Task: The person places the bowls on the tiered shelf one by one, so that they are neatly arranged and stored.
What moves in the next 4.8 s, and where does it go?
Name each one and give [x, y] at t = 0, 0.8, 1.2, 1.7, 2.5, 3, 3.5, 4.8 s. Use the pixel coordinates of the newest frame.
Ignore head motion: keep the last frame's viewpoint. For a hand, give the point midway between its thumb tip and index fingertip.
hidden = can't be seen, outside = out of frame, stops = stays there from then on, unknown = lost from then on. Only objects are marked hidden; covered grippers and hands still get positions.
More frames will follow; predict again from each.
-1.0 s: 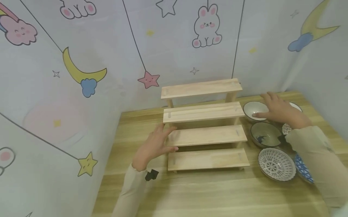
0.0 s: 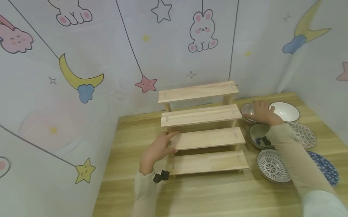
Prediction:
white floral bowl with dark rim: [252, 113] [252, 113] [250, 113] [253, 110] [261, 103] [260, 95] [245, 87] [201, 75]
right hand: [244, 108] [242, 113] [240, 113] [244, 112] [252, 104] [250, 96] [237, 90] [197, 83]

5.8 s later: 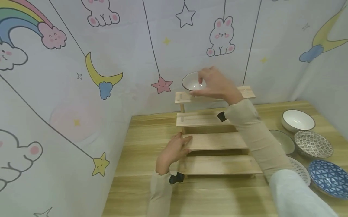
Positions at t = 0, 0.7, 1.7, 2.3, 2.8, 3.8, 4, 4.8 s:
white floral bowl with dark rim: [197, 84] [190, 89] stops
right hand: [193, 90] [186, 94] [206, 84] [225, 84] [249, 81] [278, 95] [282, 98] [287, 116]

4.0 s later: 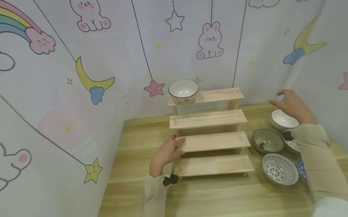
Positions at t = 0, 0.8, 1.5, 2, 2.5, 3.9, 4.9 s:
plain white bowl with dark rim: [284, 121] [284, 120] [284, 119] [283, 119] [282, 115] [279, 95] [263, 81]
right hand: [269, 97] [274, 114] [274, 118] [273, 117] [271, 113] [267, 96] [257, 84]

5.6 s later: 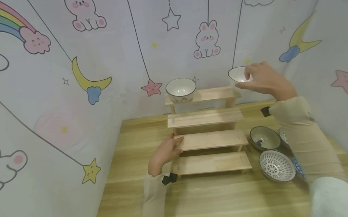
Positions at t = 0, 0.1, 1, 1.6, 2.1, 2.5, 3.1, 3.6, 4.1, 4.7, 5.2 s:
plain white bowl with dark rim: [243, 78] [240, 79] [225, 84] stops
right hand: [238, 83] [235, 83] [218, 87] [217, 84] [230, 82] [239, 81] [249, 94] [251, 109] [255, 119] [254, 126] [256, 134]

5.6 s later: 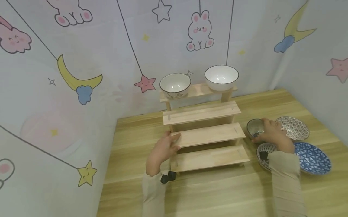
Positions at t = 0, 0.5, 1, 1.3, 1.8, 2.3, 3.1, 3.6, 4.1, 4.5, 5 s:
green bowl with blue motif: [260, 130] [261, 130] [259, 131] [259, 129] [262, 126] [264, 124] [263, 120] [256, 118] [245, 113] [234, 112] [226, 111]
right hand: [253, 129] [253, 130] [252, 130] [252, 128] [255, 125] [257, 124] [258, 118] [253, 116] [241, 111] [230, 111] [225, 111]

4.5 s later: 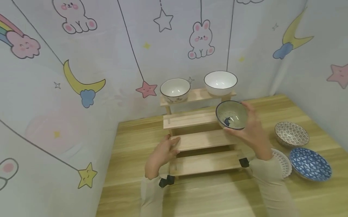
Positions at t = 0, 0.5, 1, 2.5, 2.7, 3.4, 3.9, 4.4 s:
green bowl with blue motif: [232, 116] [224, 115] [219, 115] [195, 115] [192, 115] [184, 116] stops
right hand: [229, 115] [224, 115] [221, 114] [204, 127] [201, 129] [192, 134] [214, 120] [228, 115]

